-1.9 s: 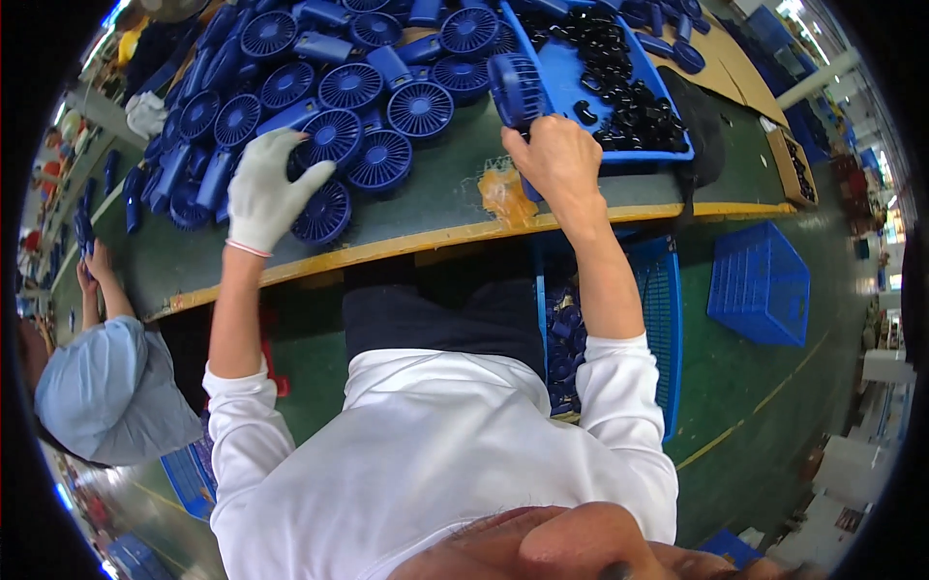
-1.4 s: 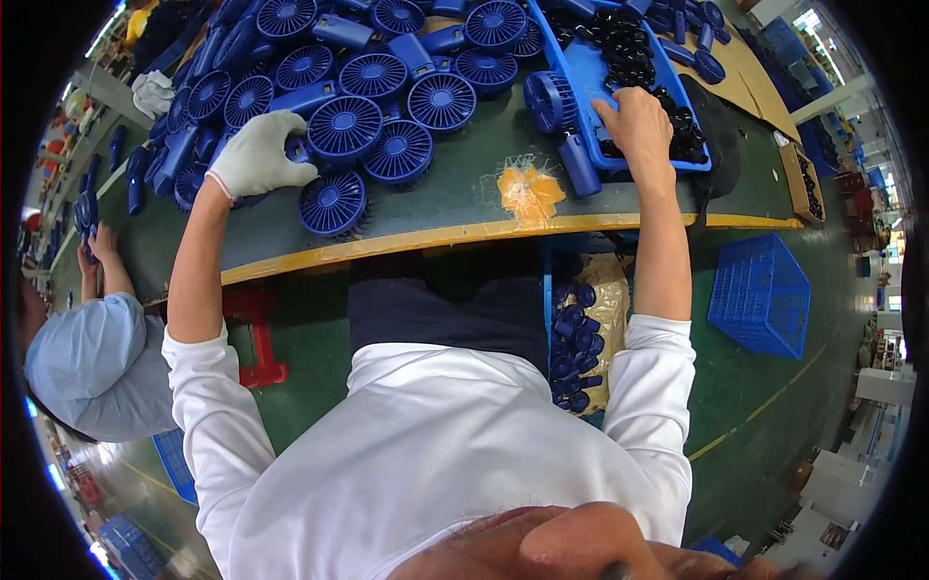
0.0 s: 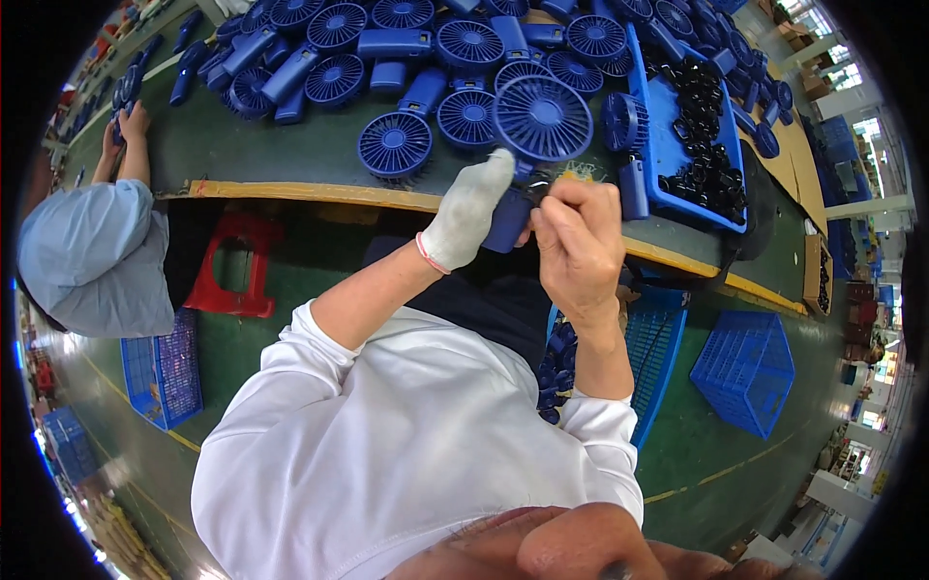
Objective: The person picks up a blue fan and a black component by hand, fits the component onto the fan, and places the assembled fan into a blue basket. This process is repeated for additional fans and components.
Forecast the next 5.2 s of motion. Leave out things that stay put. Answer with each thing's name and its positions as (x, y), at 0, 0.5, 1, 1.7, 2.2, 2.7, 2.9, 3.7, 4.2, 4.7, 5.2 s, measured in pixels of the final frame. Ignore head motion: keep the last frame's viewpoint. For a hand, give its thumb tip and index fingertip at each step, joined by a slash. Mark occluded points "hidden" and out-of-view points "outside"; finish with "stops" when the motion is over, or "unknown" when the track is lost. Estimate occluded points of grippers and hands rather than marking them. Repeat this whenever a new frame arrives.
blue handheld fan: (533, 142) (539, 152) (557, 155) (607, 142) stops
blue handheld fan: (451, 43) (451, 43) (451, 43) (455, 38) (545, 219) (516, 140) (535, 149) (543, 168) (588, 171) (580, 154) (575, 142)
blue handheld fan: (518, 65) (518, 65) (518, 65) (518, 65) (518, 65) (518, 65) (518, 65) (518, 65) (518, 65) (525, 76) (522, 198)
small black plastic component: (537, 186) (506, 186) (571, 194) (606, 158) stops
small black plastic component: hidden hidden hidden hidden hidden (587, 223) (543, 222) (515, 192) (596, 208) (586, 185) (576, 161)
left hand: (527, 177)/(525, 197) (541, 193)/(521, 202) (504, 173)/(502, 164) (435, 88)/(425, 45) (516, 240)/(511, 201) (514, 177)/(523, 182) (523, 193)/(530, 196) (532, 197)/(529, 215) (538, 167)/(535, 171) (495, 56)/(518, 51) (486, 215)/(473, 187)
right hand: (537, 217)/(542, 208) (560, 194)/(526, 197) (525, 181)/(545, 163) (668, 129)/(677, 129) (697, 136)/(713, 127) (586, 237)/(608, 217) (541, 233)/(545, 220) (570, 181)/(521, 182) (556, 189)/(571, 173) (556, 179)/(588, 170) (689, 154)/(702, 160)

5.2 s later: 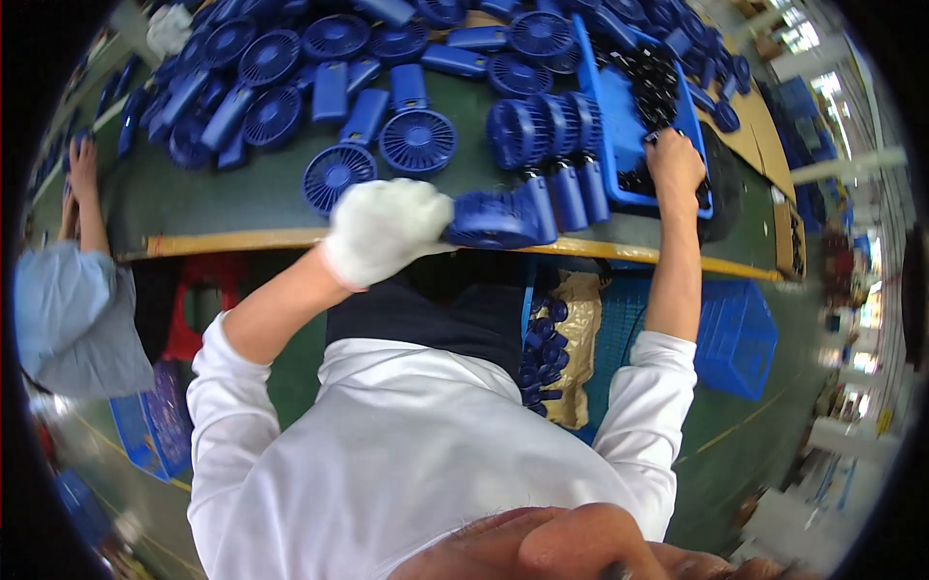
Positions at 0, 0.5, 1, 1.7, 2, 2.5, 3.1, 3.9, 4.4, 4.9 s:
blue handheld fan: (523, 155) (523, 155) (523, 155) (523, 155) (523, 155) (523, 155) (523, 155) (523, 155) (533, 151) (519, 187)
blue handheld fan: (479, 220) (489, 217) (428, 148) (447, 167) (467, 186) (486, 171) (517, 174) (484, 174) (500, 169) (478, 208)
small black plastic component: hidden (642, 144) (492, 206) (433, 205) (448, 219) (495, 210) (479, 198) (498, 197) (506, 197) (491, 234)
left hand: (444, 241)/(427, 216) (465, 241)/(432, 218) (440, 185)/(465, 192) (460, 217)/(437, 217) (460, 220)/(459, 240) (435, 178)/(476, 216) (503, 256)/(491, 240) (425, 200)/(427, 154) (415, 196)/(420, 155) (413, 178)/(416, 143)
right hand: (649, 145)/(663, 149) (636, 151)/(655, 130) (489, 220)/(507, 187) (434, 231)/(457, 220) (498, 215)/(442, 205) (454, 206)/(464, 184) (479, 207)/(462, 189) (476, 207)/(501, 195) (488, 201)/(524, 184) (481, 244)/(506, 226)

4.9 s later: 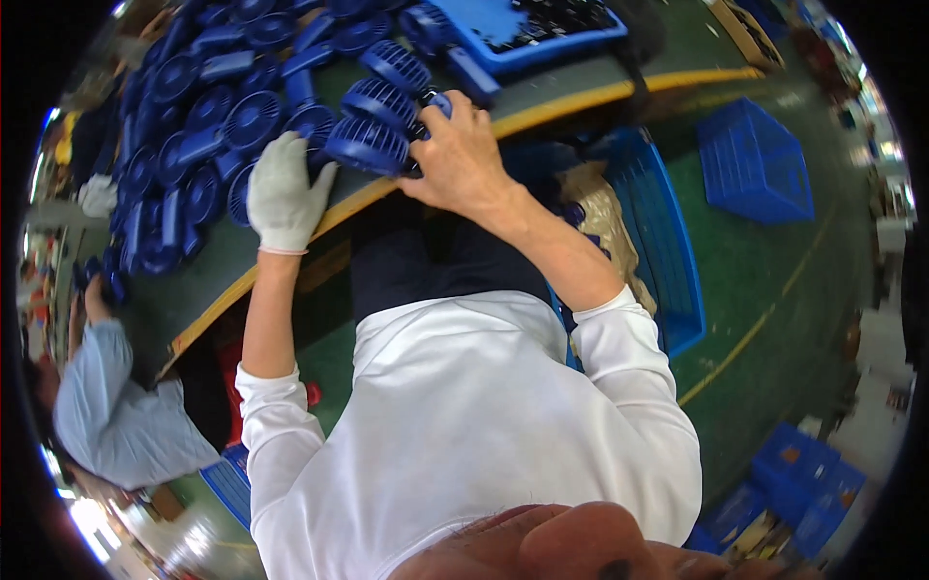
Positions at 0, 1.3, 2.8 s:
blue handheld fan: (308, 116) (422, 117) (374, 90)
left hand: (325, 165)/(304, 139) (401, 145)/(370, 128) (354, 109)/(361, 119)
right hand: (410, 181)/(423, 152) (547, 58)/(562, 60) (528, 12)/outside

